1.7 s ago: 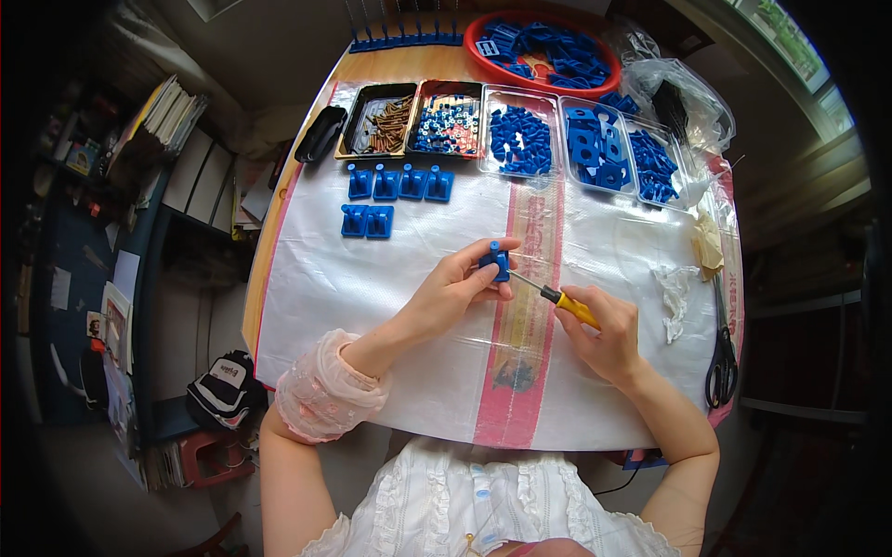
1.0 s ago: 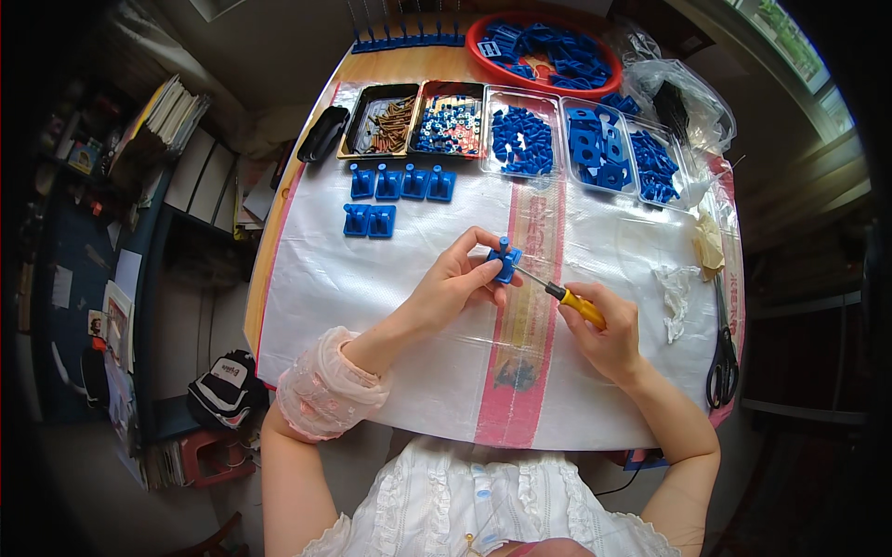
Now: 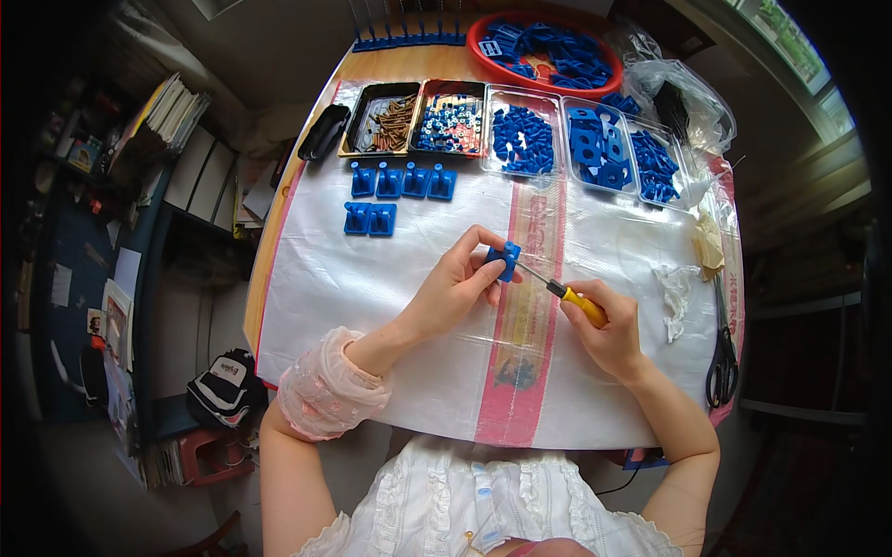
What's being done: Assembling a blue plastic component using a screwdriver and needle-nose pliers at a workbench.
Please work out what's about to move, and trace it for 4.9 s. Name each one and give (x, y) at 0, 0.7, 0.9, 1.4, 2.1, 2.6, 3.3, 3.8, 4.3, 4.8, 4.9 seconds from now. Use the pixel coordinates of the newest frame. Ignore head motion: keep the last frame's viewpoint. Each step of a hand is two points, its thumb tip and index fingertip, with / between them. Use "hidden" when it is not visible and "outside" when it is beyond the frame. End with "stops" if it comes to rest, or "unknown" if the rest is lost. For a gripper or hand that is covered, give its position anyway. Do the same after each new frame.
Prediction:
left hand: (501, 264)/(505, 253) (501, 266)/(504, 256) (501, 269)/(504, 257) (499, 268)/(504, 255) (501, 268)/(504, 258) (500, 268)/(517, 259) (491, 248)/(520, 249) (493, 248)/(519, 247) stops

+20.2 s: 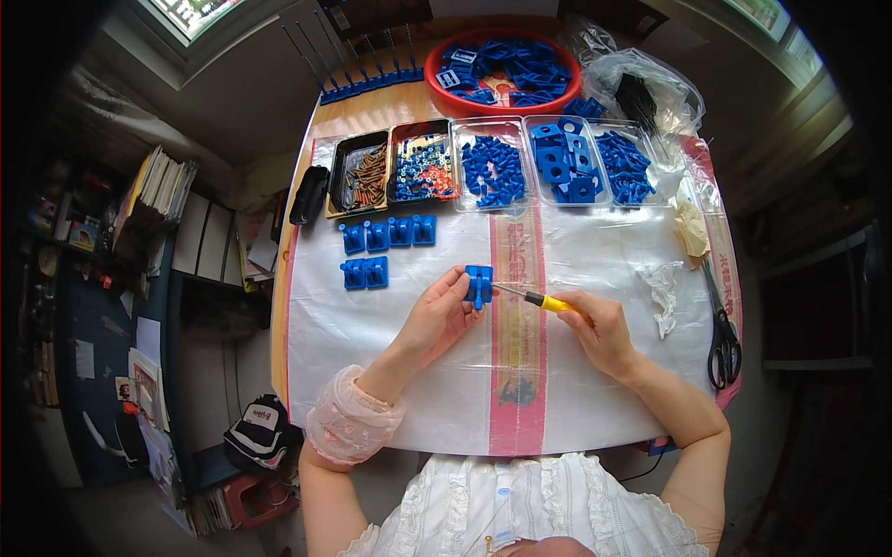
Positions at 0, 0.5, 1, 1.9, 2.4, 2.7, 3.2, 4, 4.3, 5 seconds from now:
left hand: (465, 273)/(483, 271) (466, 275)/(485, 272) (465, 273)/(484, 271) (465, 272)/(481, 272) (466, 273)/(483, 274) (464, 272)/(479, 273) (467, 274)/(494, 270) (468, 277)/(500, 274) (469, 279)/(499, 277) (473, 285)/(504, 281)
right hand: (558, 318)/(560, 299) (554, 317)/(568, 306) (557, 314)/(565, 300) (554, 319)/(567, 301) (558, 311)/(562, 293) (556, 318)/(565, 300) (556, 316)/(564, 301) (554, 322)/(560, 306) (556, 325)/(564, 312) (561, 323)/(564, 323)

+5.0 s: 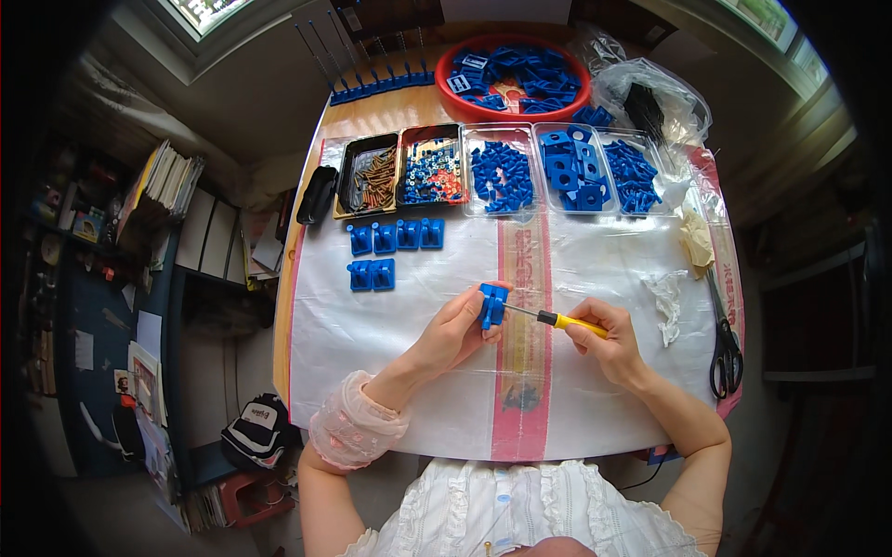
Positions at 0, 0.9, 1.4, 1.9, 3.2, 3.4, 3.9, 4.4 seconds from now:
blue plastic lever assembly: (492, 305) (493, 307) (472, 289) (505, 310) (535, 344) (534, 351) (532, 337) (530, 338)
yellow-handled screwdriver: (556, 320) (557, 324) (556, 313) (581, 330) (555, 364) (555, 364) (573, 331) (567, 332)
left hand: (480, 290)/(511, 287) (482, 291)/(512, 288) (459, 271)/(493, 269) (503, 305)/(515, 283) (537, 357)/(552, 324) (534, 362)/(550, 330) (531, 350)/(539, 326) (528, 346)/(534, 327)
right hand: (566, 329)/(569, 329) (567, 324)/(573, 335) (568, 318)/(572, 322) (562, 337)/(578, 315) (548, 370)/(549, 349) (547, 369)/(551, 349) (555, 337)/(555, 317) (549, 340)/(548, 320)

